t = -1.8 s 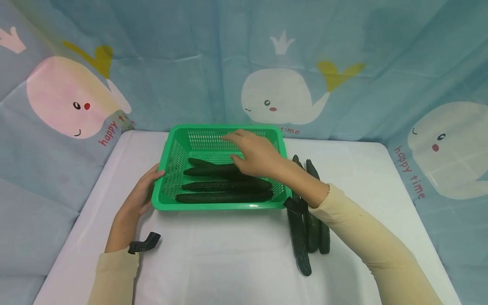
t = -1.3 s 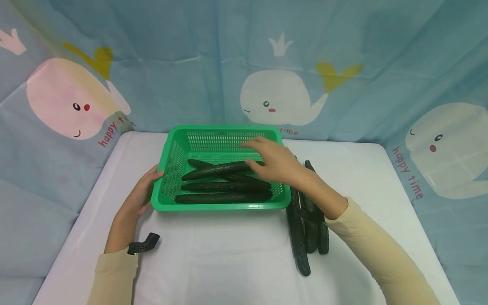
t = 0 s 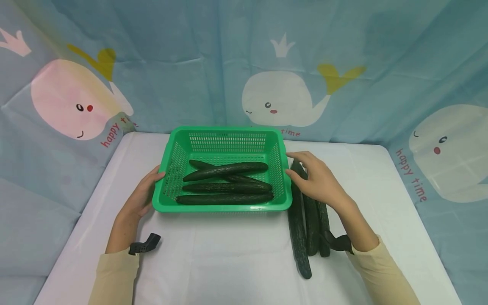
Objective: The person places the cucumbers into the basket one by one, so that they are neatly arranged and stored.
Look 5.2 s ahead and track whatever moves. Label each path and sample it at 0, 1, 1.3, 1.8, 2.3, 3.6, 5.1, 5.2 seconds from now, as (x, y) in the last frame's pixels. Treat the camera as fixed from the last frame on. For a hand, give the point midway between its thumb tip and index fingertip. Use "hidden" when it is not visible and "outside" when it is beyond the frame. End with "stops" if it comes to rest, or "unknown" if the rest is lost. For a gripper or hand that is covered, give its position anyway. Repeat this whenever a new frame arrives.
dark green cucumber: (323, 210) (323, 210) (323, 210) (323, 210) (323, 209) (330, 209) (334, 215) (335, 216)
right hand: (283, 163) (306, 178) (308, 181) (316, 186) (317, 194) (323, 199) (328, 204) (328, 205)

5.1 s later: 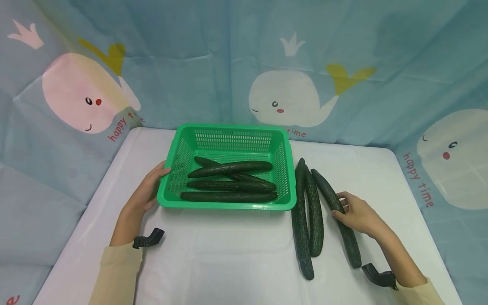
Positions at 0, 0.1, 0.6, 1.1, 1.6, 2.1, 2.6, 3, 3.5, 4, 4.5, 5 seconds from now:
dark green cucumber: (340, 216) (341, 217) (342, 214) (344, 206) (342, 197) (332, 190) (321, 182) (298, 174) (265, 168) (241, 167) (236, 167) (234, 174)
right hand: (332, 206) (332, 206) (333, 205) (335, 198) (334, 190) (324, 188) (313, 182) (296, 176) (268, 171) (242, 167) (233, 166) (244, 161)

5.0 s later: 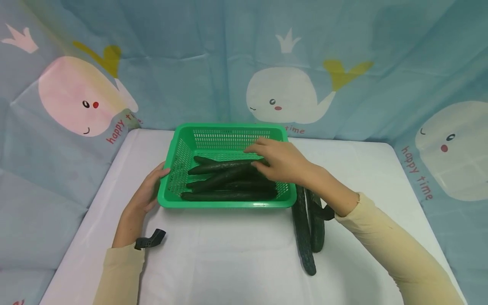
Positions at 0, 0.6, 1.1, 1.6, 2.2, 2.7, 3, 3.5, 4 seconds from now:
right hand: (243, 160) (268, 163) (287, 160) (299, 164) (304, 174) (309, 180) (312, 185) (312, 190) (311, 194)

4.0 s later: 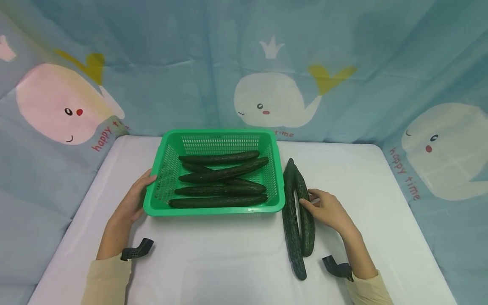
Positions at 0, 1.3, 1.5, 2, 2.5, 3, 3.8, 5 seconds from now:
dark green cucumber: (306, 211) (311, 211) (311, 211) (309, 212) (309, 210) (309, 201) (299, 175) (243, 153)
right hand: (301, 197) (306, 201) (305, 200) (301, 202) (300, 201) (302, 195) (295, 175) (245, 153)

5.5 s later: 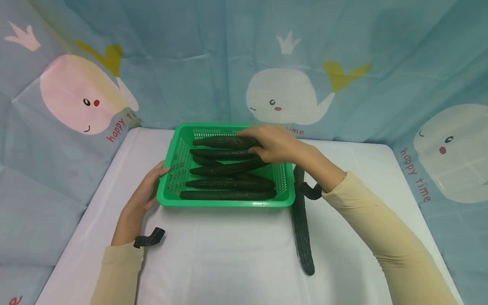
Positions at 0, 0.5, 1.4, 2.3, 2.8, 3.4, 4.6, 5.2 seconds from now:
dark green cucumber: (237, 142) (226, 140) (229, 157) stops
right hand: (237, 143) (227, 140) (233, 141) (272, 152) (285, 160) (300, 170) (291, 199) (302, 198)

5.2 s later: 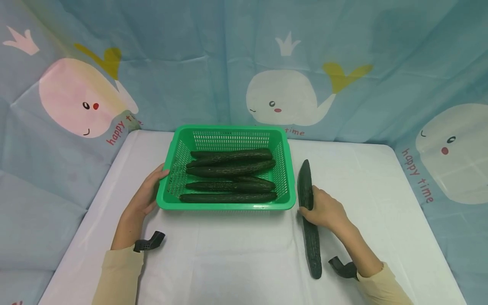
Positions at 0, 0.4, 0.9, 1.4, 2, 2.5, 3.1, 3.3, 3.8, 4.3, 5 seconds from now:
long dark green cucumber: (309, 219) (311, 220) (323, 217) (333, 214) (335, 217) (335, 213) (338, 204) (338, 201) (337, 188) (321, 175) (295, 164)
right hand: (303, 199) (305, 201) (314, 200) (314, 203) (315, 205) (318, 203) (325, 196) (327, 194) (328, 182) (312, 170) (286, 158)

